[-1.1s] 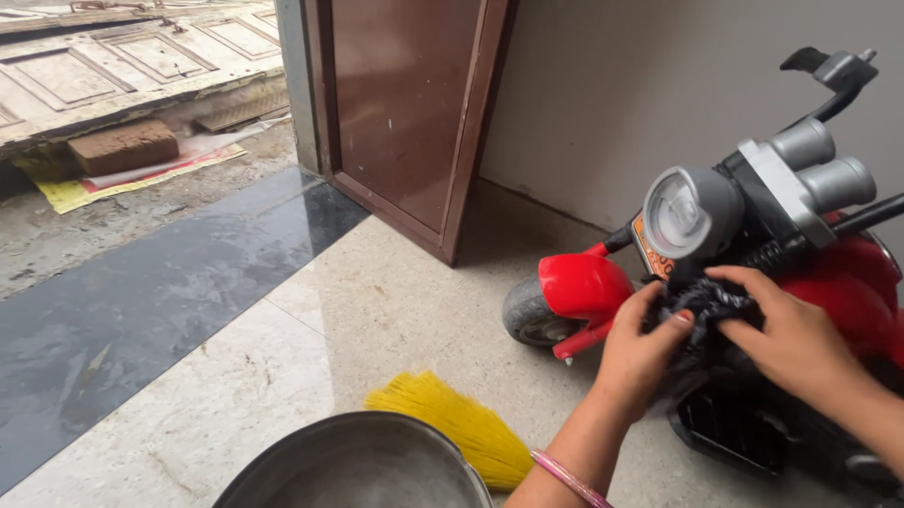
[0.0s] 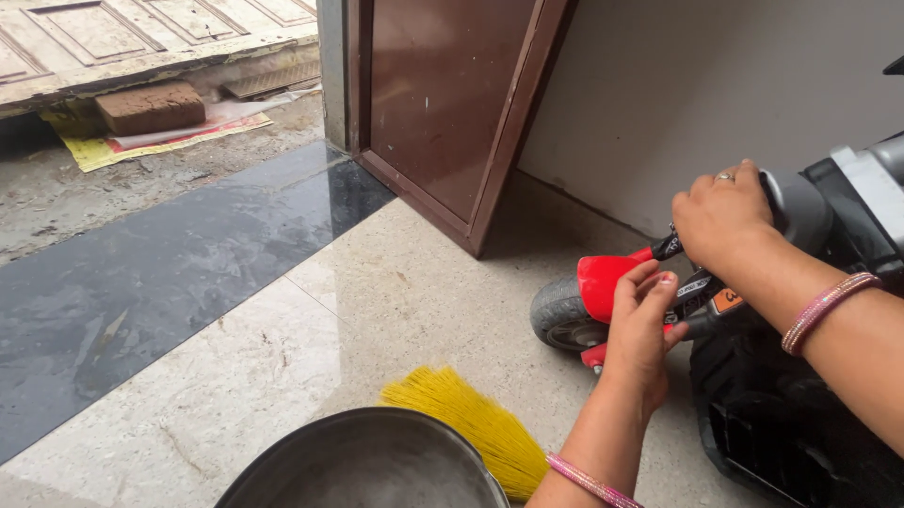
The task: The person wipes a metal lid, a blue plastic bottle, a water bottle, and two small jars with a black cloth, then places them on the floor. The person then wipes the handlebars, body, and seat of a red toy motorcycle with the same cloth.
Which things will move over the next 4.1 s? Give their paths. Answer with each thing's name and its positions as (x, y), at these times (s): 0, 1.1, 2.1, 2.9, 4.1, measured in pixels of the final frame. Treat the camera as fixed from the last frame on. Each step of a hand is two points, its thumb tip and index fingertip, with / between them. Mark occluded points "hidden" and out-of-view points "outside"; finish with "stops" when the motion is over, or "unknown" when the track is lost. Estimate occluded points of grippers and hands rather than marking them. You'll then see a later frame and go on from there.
black cloth: hidden hidden (744, 252) (655, 286) (651, 327)
left hand: (669, 278)/(657, 265) (664, 275)/(656, 262) (659, 269)/(652, 256) (606, 273)/(603, 266) (607, 288)/(601, 279)
right hand: (694, 225)/(697, 201) (717, 270)/(709, 251) (702, 295)/(697, 264) (646, 248)/(647, 218) (686, 372)/(656, 346)

